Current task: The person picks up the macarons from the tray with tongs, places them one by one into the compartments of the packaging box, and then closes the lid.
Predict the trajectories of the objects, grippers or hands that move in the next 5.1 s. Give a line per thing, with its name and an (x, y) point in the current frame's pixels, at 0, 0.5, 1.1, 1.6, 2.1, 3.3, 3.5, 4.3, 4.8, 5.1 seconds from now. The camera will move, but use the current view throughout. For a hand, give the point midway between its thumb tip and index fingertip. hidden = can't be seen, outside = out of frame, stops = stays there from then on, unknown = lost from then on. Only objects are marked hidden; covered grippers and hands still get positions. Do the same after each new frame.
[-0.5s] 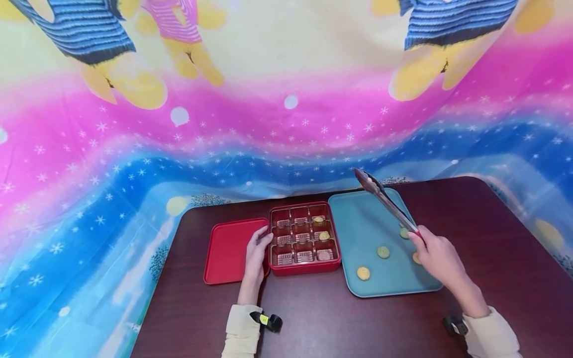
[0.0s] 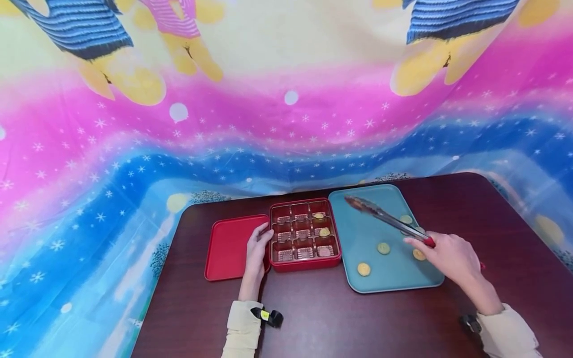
metal tongs with red handles: (400, 226) (410, 248) (420, 261) (423, 263) (425, 260) (405, 230) (399, 227) (376, 214) (369, 214) (365, 212)
yellow macaron: (364, 268) (364, 268) (364, 268) (363, 268) (363, 262) (345, 219) (338, 215) (321, 202) (316, 202) (313, 202)
right hand: (426, 249) (444, 258) (452, 266) (458, 269) (461, 269) (440, 250) (434, 245) (410, 232) (401, 229) (397, 228)

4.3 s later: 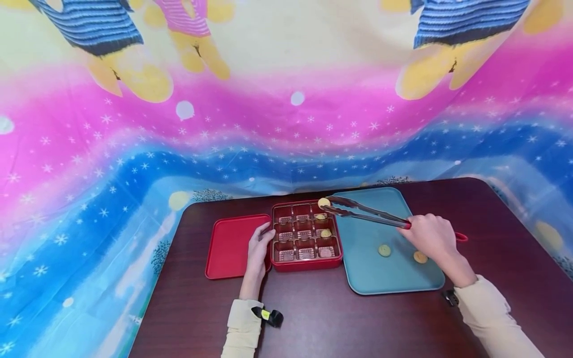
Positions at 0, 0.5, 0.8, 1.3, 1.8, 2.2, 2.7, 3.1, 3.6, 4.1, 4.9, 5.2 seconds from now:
metal tongs with red handles: (378, 216) (371, 215) (367, 214) (359, 215) (354, 215) (352, 216) (363, 210) (381, 212) (394, 219) (413, 217) (430, 221) (431, 224)
yellow macaron: (324, 203) (318, 203) (315, 202) (307, 205) (304, 207) (303, 210) (303, 217) stops
right hand: (412, 235) (403, 231) (398, 230) (389, 228) (382, 229) (379, 227) (387, 228) (406, 235) (422, 243) (439, 247) (459, 250) (458, 252)

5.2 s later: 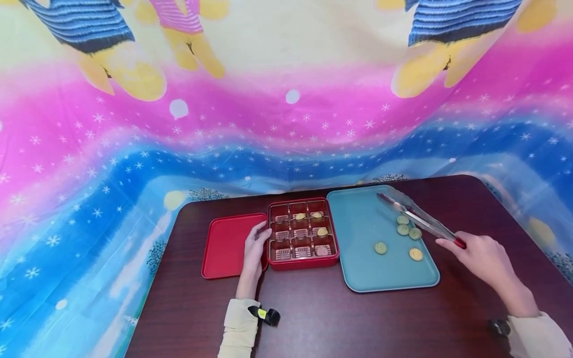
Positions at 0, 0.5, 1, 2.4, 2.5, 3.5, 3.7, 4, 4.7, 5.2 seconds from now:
metal tongs with red handles: (426, 222) (437, 242) (451, 254) (454, 253) (450, 249) (415, 230) (408, 227) (397, 223) (371, 220) (356, 223)
yellow macaron: (415, 255) (415, 255) (415, 255) (414, 243) (409, 238) (377, 219) (372, 215) (363, 211) (339, 211) (325, 214)
right hand: (453, 249) (457, 254) (478, 264) (481, 263) (476, 259) (437, 242) (430, 239) (419, 235) (393, 229) (377, 233)

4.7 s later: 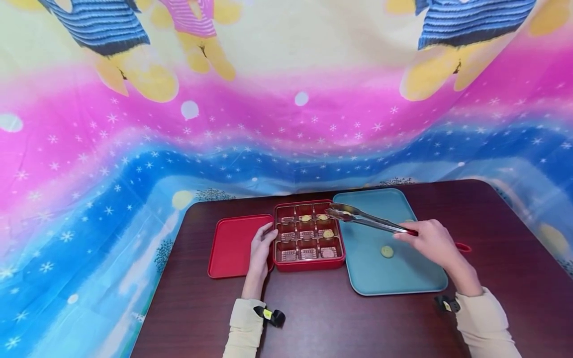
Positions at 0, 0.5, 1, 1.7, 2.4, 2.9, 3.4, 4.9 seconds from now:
metal tongs with red handles: (378, 223) (362, 226) (352, 228) (345, 230) (340, 233) (340, 233) (341, 232) (351, 222)
yellow macaron: (346, 213) (331, 216) (322, 220) (315, 224) (311, 227) (311, 228) (306, 232) (302, 235)
right hand: (400, 232) (384, 236) (372, 236) (364, 237) (360, 239) (359, 241) (359, 240) (370, 239)

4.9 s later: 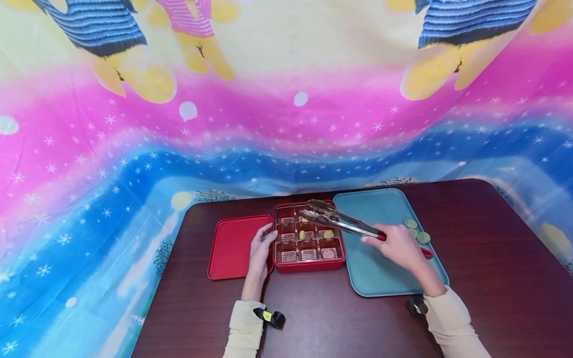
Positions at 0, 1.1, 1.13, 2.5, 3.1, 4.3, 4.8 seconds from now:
metal tongs with red handles: (351, 223) (378, 214) (378, 214) (417, 222) (428, 227) (455, 243) (455, 243)
right hand: (371, 240) (400, 236) (400, 235) (440, 244) (452, 251) (480, 265) (479, 264)

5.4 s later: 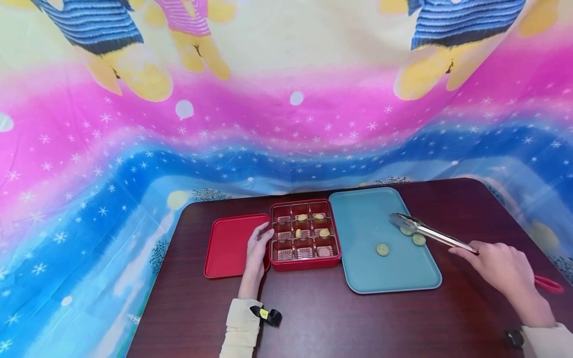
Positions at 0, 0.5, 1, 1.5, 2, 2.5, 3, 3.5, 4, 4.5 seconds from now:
metal tongs with red handles: (444, 239) (432, 235) (419, 233) (417, 231) (416, 227) (401, 218) (388, 212) (371, 210) (359, 201) (338, 203)
green macaron: (403, 220) hidden hidden hidden hidden hidden hidden (345, 199) hidden hidden
green macaron: (406, 230) (395, 227) (384, 225) (380, 226) (380, 226) (380, 226) (380, 226) (380, 226) (380, 226) hidden
right hand: (469, 257) (457, 256) (443, 253) (441, 249) (439, 248) (428, 242) (413, 232) (397, 228) (381, 219) (361, 218)

